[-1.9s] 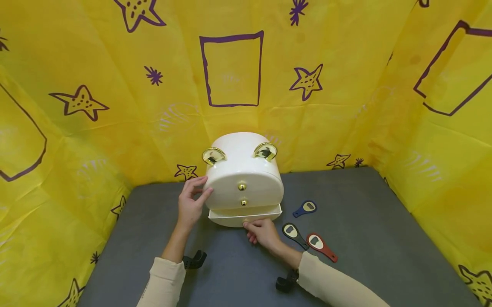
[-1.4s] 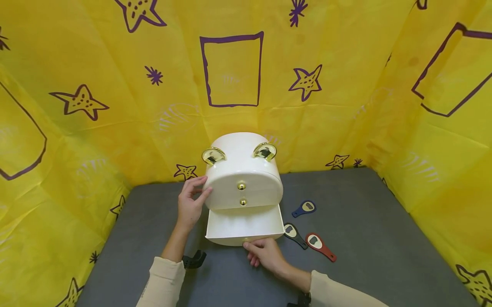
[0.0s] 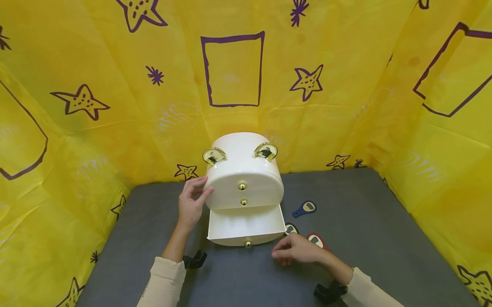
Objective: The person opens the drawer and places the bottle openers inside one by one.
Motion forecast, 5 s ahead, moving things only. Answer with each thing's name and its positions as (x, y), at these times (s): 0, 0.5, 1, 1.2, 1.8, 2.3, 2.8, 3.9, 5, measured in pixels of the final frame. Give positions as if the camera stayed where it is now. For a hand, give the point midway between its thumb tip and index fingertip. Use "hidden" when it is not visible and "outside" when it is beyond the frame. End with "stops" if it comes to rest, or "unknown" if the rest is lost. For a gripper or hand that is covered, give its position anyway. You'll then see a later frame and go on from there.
red bottle opener: (319, 243) (319, 243) (320, 246) (320, 246) (320, 246) (318, 244) (319, 242) (299, 214) (261, 227)
right hand: (271, 259) (305, 242) (322, 249) (322, 252) (321, 253) (321, 252) (323, 251) (301, 221) (277, 220)

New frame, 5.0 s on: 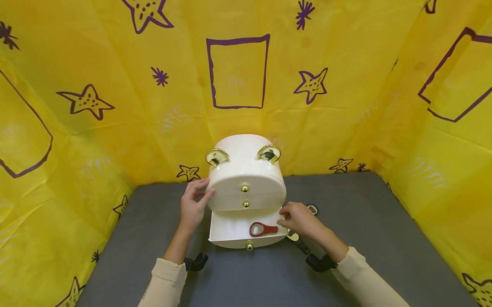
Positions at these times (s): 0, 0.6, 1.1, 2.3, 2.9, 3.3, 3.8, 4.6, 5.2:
red bottle opener: (263, 229) (240, 229) stops
blue bottle opener: (312, 210) (312, 210) (299, 217) (315, 214) (316, 213) (314, 210) (312, 204) (294, 216) (281, 218)
right hand: (279, 222) (292, 213) (294, 214) (316, 225) (319, 221) (317, 217) (315, 212) (300, 223) (285, 225)

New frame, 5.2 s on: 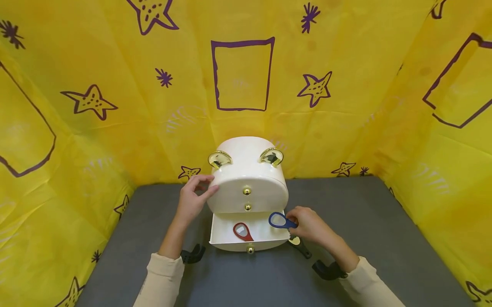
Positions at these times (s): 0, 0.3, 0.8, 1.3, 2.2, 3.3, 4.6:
blue bottle opener: (283, 222) (280, 222) (256, 233) stops
black bottle opener: (299, 245) (299, 245) (299, 245) (299, 241) (298, 240) (307, 227) (291, 218)
right hand: (287, 229) (284, 228) (290, 231) (301, 248) (302, 252) (311, 237) (296, 226)

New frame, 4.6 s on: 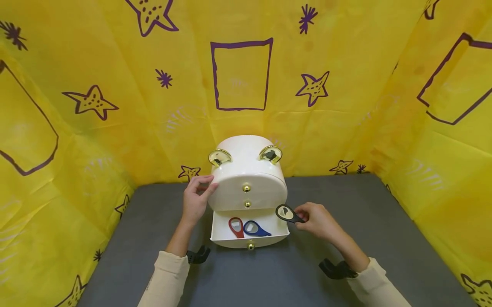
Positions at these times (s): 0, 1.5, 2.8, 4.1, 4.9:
white bottom drawer with gold knob: (249, 232) (249, 232) (249, 232) (249, 232) (248, 219)
black bottle opener: (290, 215) (278, 222) (263, 223) stops
right hand: (295, 222) (281, 227) (277, 227) (245, 252) (244, 230)

